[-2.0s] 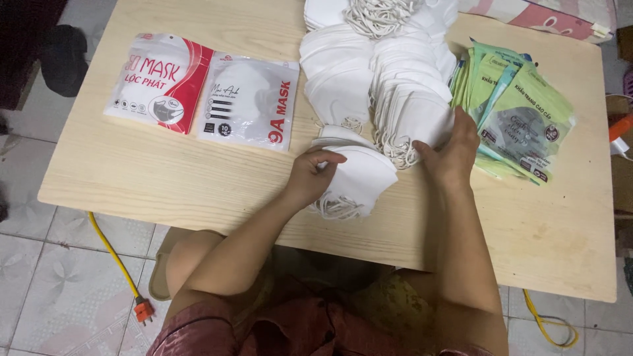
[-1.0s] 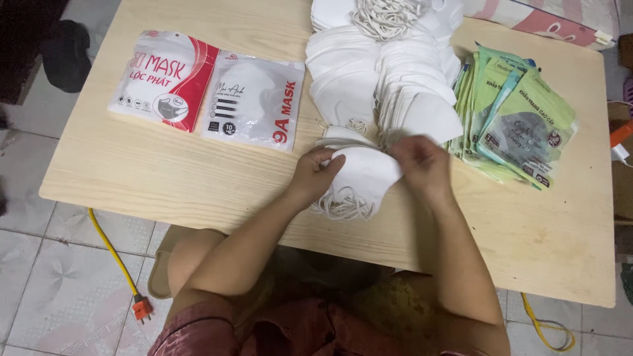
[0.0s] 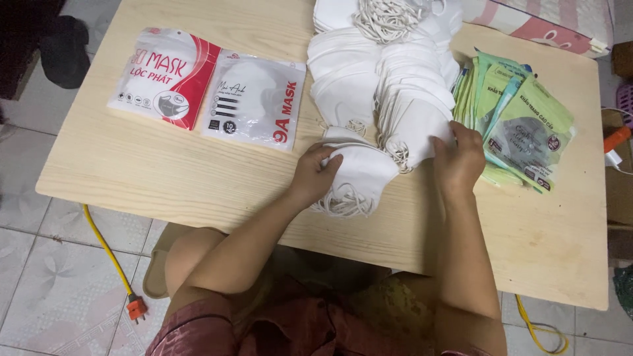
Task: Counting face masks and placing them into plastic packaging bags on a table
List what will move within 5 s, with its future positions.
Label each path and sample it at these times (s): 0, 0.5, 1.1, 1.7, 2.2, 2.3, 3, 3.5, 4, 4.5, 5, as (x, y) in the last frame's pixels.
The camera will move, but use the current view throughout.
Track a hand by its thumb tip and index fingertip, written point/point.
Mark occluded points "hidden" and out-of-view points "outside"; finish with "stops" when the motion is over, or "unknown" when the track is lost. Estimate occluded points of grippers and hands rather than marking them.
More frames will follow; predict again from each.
white folded mask: (422, 127) (421, 130) (433, 132) (366, 176) (354, 174) (355, 174) (364, 174) (359, 176) hidden hidden hidden
white folded mask: hidden hidden hidden (423, 128) (423, 128) (423, 128) (418, 131) (421, 144) (364, 175) stops
right hand: (435, 141)/(452, 123) (426, 144)/(449, 123) (465, 130)/(479, 124) (380, 161)/(388, 152) (378, 159)/(378, 158) (373, 155)/(375, 156) (422, 144)/(446, 119) (442, 140)/(442, 138) (378, 165)/(381, 165) (423, 143)/(457, 117) (455, 130)/(464, 125)

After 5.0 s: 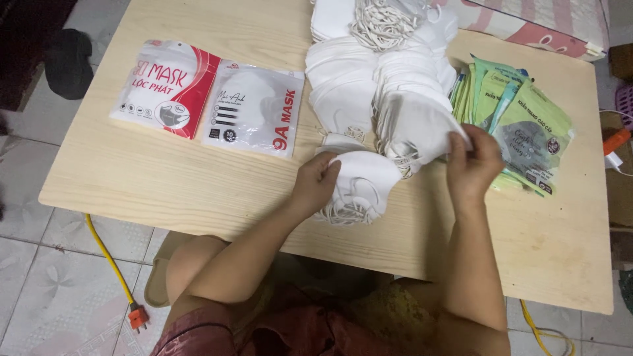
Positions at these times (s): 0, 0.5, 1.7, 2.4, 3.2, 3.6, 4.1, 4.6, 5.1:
thick stack of white masks: (357, 184) (341, 186) (353, 185) (358, 181) (359, 182) (358, 180) (350, 183) (354, 184) (359, 181)
white folded mask: (425, 129) (374, 171) (362, 177) (367, 177) hidden hidden hidden hidden hidden
white folded mask: hidden (418, 120) (418, 120) (414, 128) (370, 177) (368, 176) hidden hidden hidden
white folded mask: hidden hidden hidden hidden (413, 133) (412, 136) (389, 164) (369, 174) (369, 177)
right hand: (451, 133)/(460, 127) (402, 161)/(405, 152) (390, 161)/(395, 151) (434, 124)/(441, 121) (420, 141)/(421, 136) (426, 141)/(440, 128) (411, 156)/(411, 156) (390, 168)/(393, 168) (417, 141)/(433, 132)

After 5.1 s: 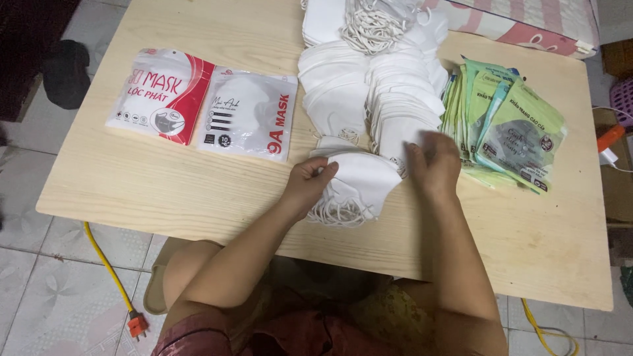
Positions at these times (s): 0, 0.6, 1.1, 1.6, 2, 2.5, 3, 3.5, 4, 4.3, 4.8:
thick stack of white masks: (353, 185) (354, 185) (350, 187) (353, 184) (340, 187) (335, 189) (354, 139) (359, 130) stops
small bundle of white masks: hidden hidden hidden hidden (308, 121) (281, 111) (288, 125) (336, 192) (328, 192) (344, 201) (343, 200)
white folded mask: (404, 136) (429, 129) (365, 176) (359, 176) hidden hidden hidden hidden hidden hidden hidden
white folded mask: hidden hidden hidden hidden hidden hidden hidden (370, 151) (366, 196) (348, 201) (346, 201)
left hand: (334, 167)/(336, 170) (336, 166)/(337, 166) (335, 160)/(337, 157) (335, 163)/(335, 157) (271, 120)/(272, 114) (245, 113)/(244, 108) (251, 113)/(250, 106) (326, 168)/(332, 158) (319, 178)/(327, 172) (323, 178)/(334, 176) (324, 181)/(333, 179)
right hand: (409, 144)/(424, 135) (454, 132)/(461, 130) (386, 166)/(390, 165) (388, 156)/(387, 159) (342, 190)/(362, 151) (338, 199)/(353, 154) (358, 141)/(391, 96) (393, 146)/(392, 139) (387, 180)/(388, 176) (368, 188)/(369, 188) (371, 151)/(382, 142)

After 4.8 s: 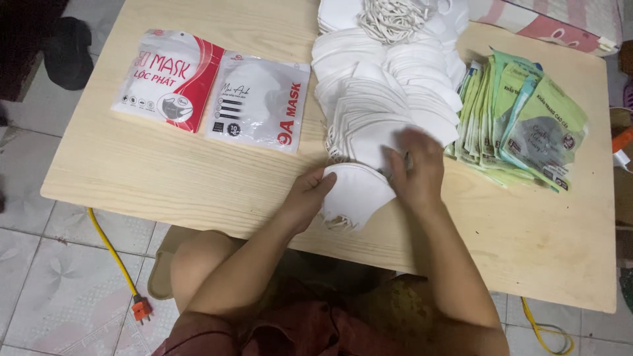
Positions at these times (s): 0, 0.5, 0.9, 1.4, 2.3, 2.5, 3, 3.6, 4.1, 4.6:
small bundle of white masks: (355, 195) (355, 194) (355, 196) (350, 193) (353, 196) (353, 196) (339, 193) (352, 190) (352, 192) (342, 191)
white folded mask: (378, 143) (382, 147) (382, 148) (415, 132) (357, 197) (357, 197) hidden hidden hidden hidden
white folded mask: hidden hidden hidden (372, 152) (378, 148) (380, 151) (379, 176) (356, 187) (356, 189) hidden
white folded mask: hidden hidden hidden hidden hidden hidden hidden (372, 147) (372, 152) (391, 176)
right hand: (387, 146)/(399, 137) (400, 145)/(408, 139) (392, 154)/(413, 124) (430, 145)/(439, 139) (392, 150)/(421, 123) (396, 151)/(418, 131) (402, 179)/(405, 178) (394, 152)/(405, 145) (404, 152)/(406, 152) (431, 158)/(430, 157)

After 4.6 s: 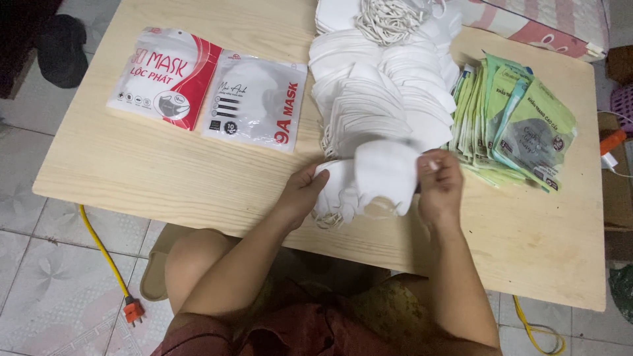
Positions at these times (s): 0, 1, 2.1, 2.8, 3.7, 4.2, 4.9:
small bundle of white masks: (338, 190) (350, 195) (345, 188) (347, 193) stops
white folded mask: (387, 174) (354, 194) hidden hidden hidden hidden hidden
white folded mask: hidden (367, 152) (363, 183) (351, 191) hidden hidden hidden
white folded mask: hidden hidden hidden (367, 150) (352, 188) stops
white folded mask: hidden hidden hidden hidden (375, 138) (375, 140) (408, 134)
left hand: (328, 170)/(336, 168) (331, 178)/(339, 172) (323, 166)/(332, 164) (328, 172)/(335, 168) (321, 168)/(330, 164) (330, 182)/(326, 148) (333, 181)/(340, 173)
right hand: (426, 157)/(425, 156) (392, 155)/(403, 148) (397, 170)/(398, 169) (385, 157)/(400, 142) (369, 194)/(367, 187) (377, 162)/(391, 158) (430, 149)/(438, 147)

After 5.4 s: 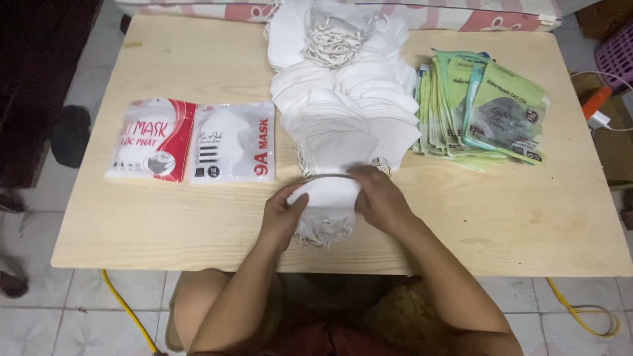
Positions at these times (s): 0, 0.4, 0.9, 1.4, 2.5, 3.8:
small bundle of white masks: (325, 208) (327, 222) (335, 211) (335, 217) (336, 194) (317, 226)
left hand: (306, 197)/(304, 185) (306, 188)/(316, 184) (285, 196)/(317, 183) (300, 199)/(308, 175) (297, 187)/(309, 171) (293, 181)/(307, 199)
right hand: (362, 194)/(346, 174) (337, 222)/(333, 202) (346, 216)/(349, 183) (336, 216)/(339, 188) (347, 196)/(353, 183) (329, 232)/(325, 219)

